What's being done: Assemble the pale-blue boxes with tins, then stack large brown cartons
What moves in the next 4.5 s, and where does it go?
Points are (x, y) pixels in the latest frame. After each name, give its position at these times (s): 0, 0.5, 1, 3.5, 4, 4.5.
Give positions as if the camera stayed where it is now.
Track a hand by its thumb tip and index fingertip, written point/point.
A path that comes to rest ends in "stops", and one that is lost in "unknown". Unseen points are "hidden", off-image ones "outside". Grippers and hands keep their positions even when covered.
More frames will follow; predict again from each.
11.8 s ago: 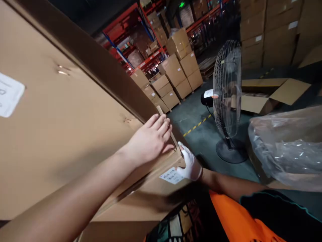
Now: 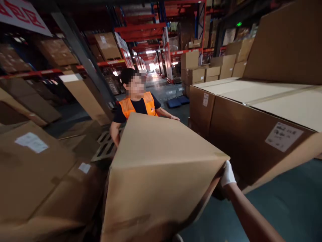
large brown taped carton with white label: (161, 175) (149, 80) (220, 31) (204, 50) (211, 49) (218, 49)
right hand: (224, 158)/(218, 158) (258, 30)/(249, 42) (233, 72)/(257, 48) unknown

